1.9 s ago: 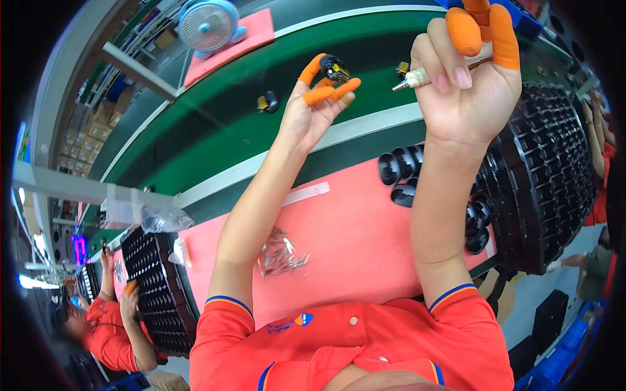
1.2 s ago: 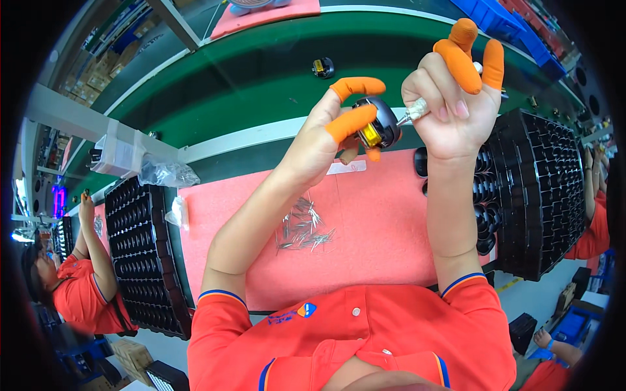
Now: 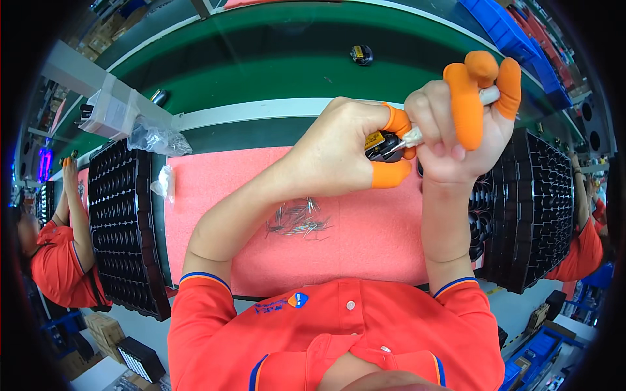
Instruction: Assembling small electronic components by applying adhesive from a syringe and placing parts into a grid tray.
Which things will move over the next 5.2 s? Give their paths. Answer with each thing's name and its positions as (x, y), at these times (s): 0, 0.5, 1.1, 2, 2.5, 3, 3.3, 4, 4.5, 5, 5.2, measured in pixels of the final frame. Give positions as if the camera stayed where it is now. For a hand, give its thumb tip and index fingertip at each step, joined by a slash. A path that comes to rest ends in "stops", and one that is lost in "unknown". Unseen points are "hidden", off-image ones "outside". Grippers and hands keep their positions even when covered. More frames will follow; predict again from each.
white pen-shaped tool with metal tip: (445, 119) (422, 89) (387, 100) (416, 89) (430, 93) (423, 99) (422, 96) (404, 97) stops
black earbud case with yellow battery: (383, 146) (365, 93) (295, 56) (353, 60) (394, 67) stops
black earbud case with yellow battery: (158, 97) (158, 97) (158, 97) (299, 70) (379, 128) (375, 129) (368, 121) (238, 63) (235, 62) (185, 66) (175, 69)
left hand: (399, 169)/(403, 148) (362, 105)/(357, 78) (271, 67)/(289, 59) (341, 73)/(332, 52) (394, 129)/(390, 111) (394, 135)/(386, 115) (385, 124)/(384, 100) (246, 74)/(244, 68) (233, 79)/(243, 61) (195, 83)/(197, 74) (191, 84)/(193, 74)
right hand: (515, 71)/(485, 70) (475, 49)/(453, 34) (415, 47)/(374, 42) (452, 45)/(422, 31) (483, 55)/(451, 36) (478, 55)/(439, 37) (481, 57)/(439, 41) (447, 52)/(417, 42) (447, 51)/(416, 40) (441, 51)/(410, 39) (441, 50)/(411, 39)

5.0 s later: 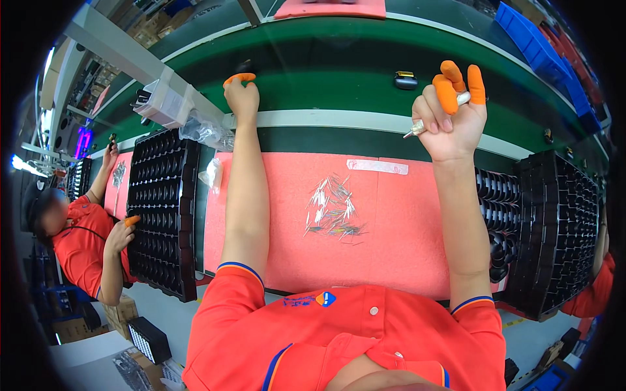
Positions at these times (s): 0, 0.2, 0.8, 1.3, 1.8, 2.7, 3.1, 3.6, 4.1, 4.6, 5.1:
white pen-shaped tool with metal tip: (438, 115) (440, 115) (414, 120) (395, 124) (362, 147) (403, 120) (460, 108) (459, 116) (450, 129) (462, 129) (463, 133)
black earbud case with yellow battery: (245, 69) (236, 70) (243, 75) (292, 68) stops
black earbud case with yellow battery: hidden hidden (205, 94) (207, 94) (228, 84) (276, 65) (407, 124) (409, 133) (408, 142) (411, 143) (413, 152)
left hand: (247, 86)/(250, 77) (243, 87)/(245, 77) (244, 86)/(243, 77) (237, 85)/(219, 82) (221, 86)/(212, 88) (259, 51)/(279, 50) (418, 139)/(422, 116) (422, 152)/(422, 127) (419, 156)/(416, 135) (430, 167)/(428, 141) (426, 167)/(425, 139)

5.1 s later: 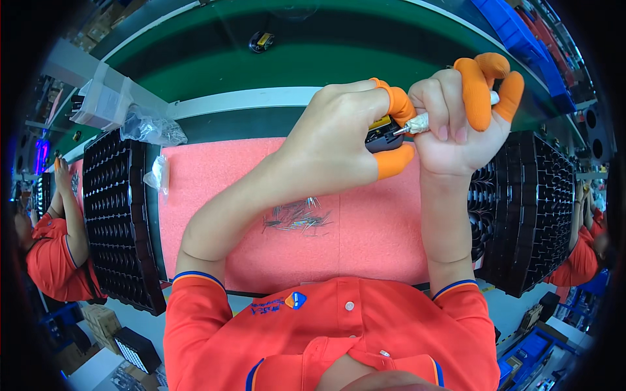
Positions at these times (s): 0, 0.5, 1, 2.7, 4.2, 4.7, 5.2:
white pen-shaped tool with metal tip: (446, 113) (451, 124) (451, 121) (319, 136) (440, 270) (422, 283) (460, 225)
black earbud case with yellow battery: (383, 135) (383, 137) (381, 137) (222, 55) stops
left hand: (398, 150)/(397, 119) (394, 150)/(392, 120) (395, 151)/(395, 122) (188, 79)/(194, 64) (429, 194)/(454, 170) (434, 173)/(453, 155) (450, 168)/(466, 150)
right hand: (518, 77)/(499, 61) (538, 106)/(506, 91) (535, 96)/(512, 84) (312, 94)/(276, 125) (439, 256)/(447, 246) (419, 266)/(428, 257) (487, 186)/(490, 183)

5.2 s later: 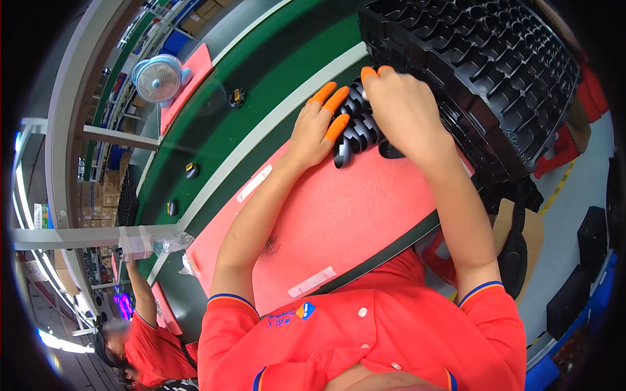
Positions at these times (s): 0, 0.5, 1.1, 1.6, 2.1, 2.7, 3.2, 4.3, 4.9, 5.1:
white pen-shaped tool with metal tip: (393, 154) (386, 85) (379, 74) (373, 69) (265, 88) (173, 273) (171, 267) (387, 74) (410, 111) (412, 107)
row of nested black plastic shells: (352, 98) (364, 93) (363, 89) (363, 86) (263, 109) (176, 283) (174, 278) (168, 283) stops
row of nested black plastic shells: (358, 135) (358, 135) (358, 135) (358, 135) (358, 135) (358, 135) (358, 135) (358, 135) (382, 113) (387, 111)
left hand: (345, 118)/(344, 91) (346, 110)/(348, 91) (353, 108)/(340, 83) (366, 114)/(346, 79) (274, 140)/(245, 114) (183, 285)/(166, 280) (179, 280)/(165, 274) (270, 210)/(267, 177) (373, 144)/(353, 100) (371, 137)/(360, 99)
right hand: (379, 97)/(380, 92) (392, 84)/(380, 72) (385, 84)/(367, 64) (382, 92)/(357, 67) (279, 108)/(247, 94) (179, 271)/(169, 268) (180, 272)/(172, 264) (381, 74)/(369, 67) (422, 105)/(400, 86) (420, 100)/(396, 81)

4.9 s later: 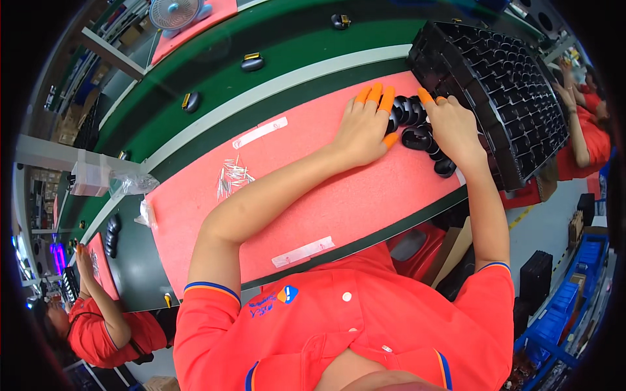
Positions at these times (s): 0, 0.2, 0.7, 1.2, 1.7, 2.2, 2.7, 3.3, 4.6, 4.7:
white pen-shaped tool with metal tip: (429, 118) (433, 115) (428, 101) (424, 100) (418, 92) (221, 130) hidden hidden (158, 246) (152, 245)
row of nested black plastic shells: (406, 110) (411, 111) (399, 105) (398, 103) (396, 96) (207, 150) (125, 252) (108, 254) (123, 243) (121, 247)
left hand: (389, 133)/(389, 90) (389, 127)/(394, 92) (382, 120)/(384, 84) (385, 124)/(387, 84) (384, 116)/(385, 82) (208, 179)/(187, 145) (136, 259)/(114, 245) (120, 258)/(101, 247) (135, 256)/(114, 242) (133, 257)/(112, 245)
right hand: (442, 117)/(429, 95) (443, 113)/(429, 90) (428, 116)/(415, 85) (414, 120)/(403, 85) (408, 113)/(400, 79) (229, 160)/(199, 129) (139, 243)/(120, 232) (120, 243)/(109, 236) (159, 250)/(146, 236) (160, 244)/(148, 235)

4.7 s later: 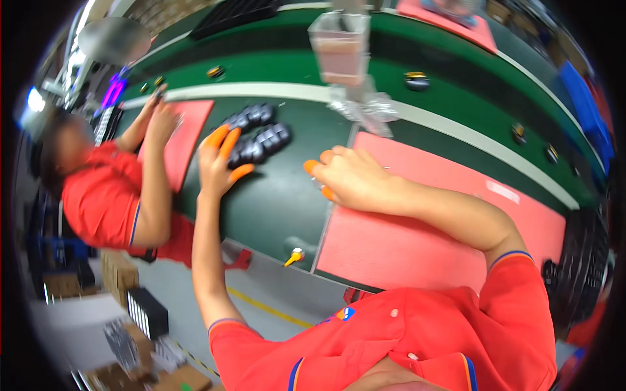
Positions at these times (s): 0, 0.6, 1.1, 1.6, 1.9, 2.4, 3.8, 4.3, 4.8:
white pen-shaped tool with metal tip: (319, 183) (480, 269) (536, 303) (536, 295) (540, 293) (546, 290) (301, 187) (303, 169) (297, 190)
short bunch of black plastic shells: hidden hidden (549, 276) (548, 276) (550, 275) (553, 269) (279, 173) (279, 172) (273, 174)
left hand: (254, 167)/(236, 131) (488, 251)/(528, 244) (535, 284)/(561, 255) (539, 286)/(561, 260) (541, 282)/(562, 262) (543, 277)/(561, 257) (285, 192)/(285, 152) (282, 191)/(280, 157) (270, 198)/(263, 159)
right hand: (331, 189)/(322, 168) (551, 259)/(557, 244) (536, 295)/(549, 288) (538, 294)/(546, 287) (543, 288)/(554, 280) (546, 284)/(556, 273) (302, 195)/(293, 170) (305, 174)/(293, 156) (300, 196)/(292, 183)

